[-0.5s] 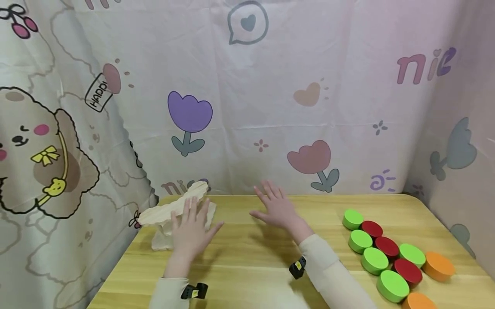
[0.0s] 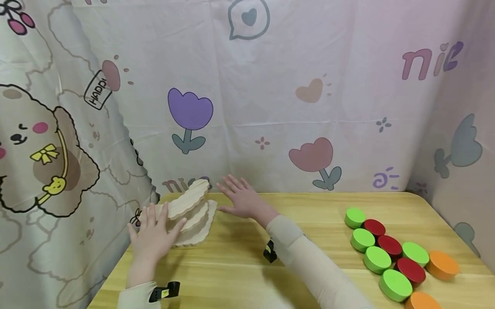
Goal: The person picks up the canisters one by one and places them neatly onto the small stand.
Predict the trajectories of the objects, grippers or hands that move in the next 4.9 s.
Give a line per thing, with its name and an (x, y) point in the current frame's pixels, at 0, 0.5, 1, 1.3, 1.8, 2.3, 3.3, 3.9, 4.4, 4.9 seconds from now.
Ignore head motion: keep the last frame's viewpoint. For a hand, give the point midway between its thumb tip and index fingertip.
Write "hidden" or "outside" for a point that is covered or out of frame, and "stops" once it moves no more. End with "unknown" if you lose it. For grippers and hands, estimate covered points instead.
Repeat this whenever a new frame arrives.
three-tier wooden stand: (183, 216) (184, 216) (184, 215) (188, 213) (203, 212) (218, 212) (248, 212) (265, 213) (275, 213) (284, 214)
left hand: (168, 212) (160, 216) (161, 217) (167, 215) (181, 210) (196, 208) (228, 206) unknown
right hand: (211, 197) (193, 194) (191, 198) (197, 199) (212, 200) (229, 200) (261, 204) (280, 207) unknown

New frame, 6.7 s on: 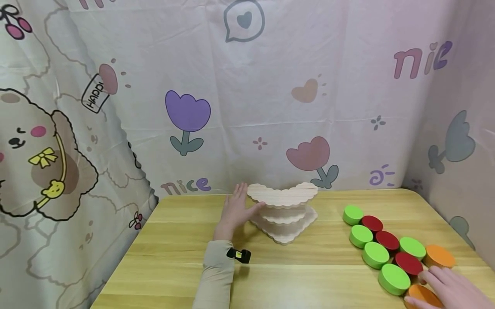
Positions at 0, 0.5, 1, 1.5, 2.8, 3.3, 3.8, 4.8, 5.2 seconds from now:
orange round canister: (422, 299) (424, 295) (426, 292) (410, 271) (330, 233) (312, 215) (290, 199) (261, 184) (257, 182)

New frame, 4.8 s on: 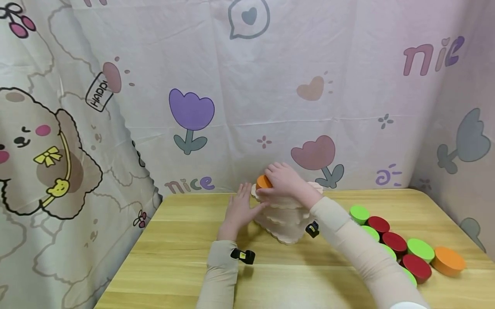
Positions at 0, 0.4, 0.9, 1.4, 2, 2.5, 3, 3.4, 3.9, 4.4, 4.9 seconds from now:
right hand: (258, 186) (253, 183) (253, 182) (262, 183) (292, 196) (320, 208) (345, 229) (366, 251) (386, 271) (393, 281) (390, 285)

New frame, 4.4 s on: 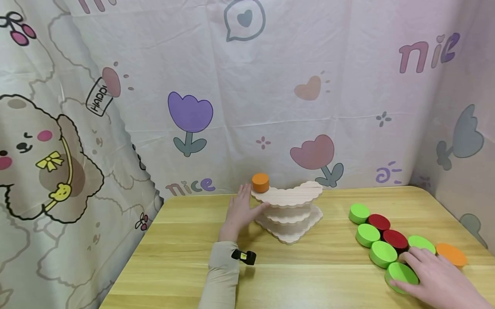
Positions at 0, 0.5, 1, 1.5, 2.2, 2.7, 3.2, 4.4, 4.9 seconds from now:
green round canister: (401, 278) (399, 277) (385, 271) (364, 255) (336, 231) (317, 214) (300, 199) (279, 184) (277, 187)
right hand: (393, 278) (391, 282) (376, 274) (356, 257) (329, 234) (310, 216) (295, 200) (272, 185) (270, 186)

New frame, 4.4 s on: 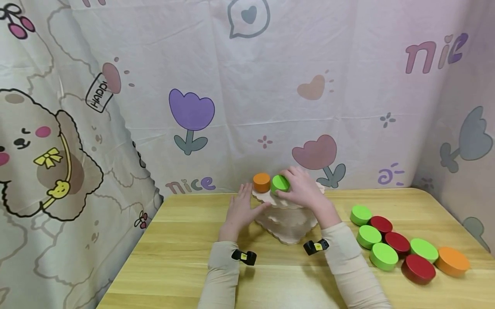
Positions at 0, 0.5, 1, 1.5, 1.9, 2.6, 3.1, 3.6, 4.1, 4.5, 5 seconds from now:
right hand: (273, 186) (272, 186) (271, 185) (279, 187) (293, 197) (328, 221) (352, 236) (368, 249) (375, 255) (378, 259) (369, 257)

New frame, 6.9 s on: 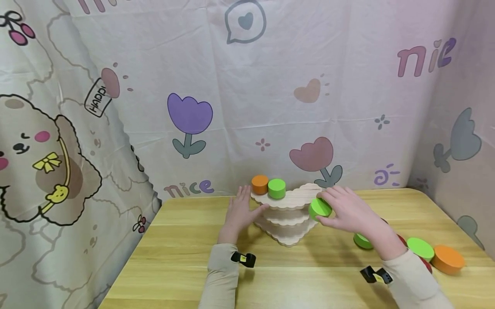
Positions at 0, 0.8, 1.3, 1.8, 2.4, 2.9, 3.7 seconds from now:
green round canister: (320, 210) (302, 191) (297, 188) stops
right hand: (314, 210) (296, 191) (291, 188) (288, 187) (293, 187) (315, 196) (350, 228)

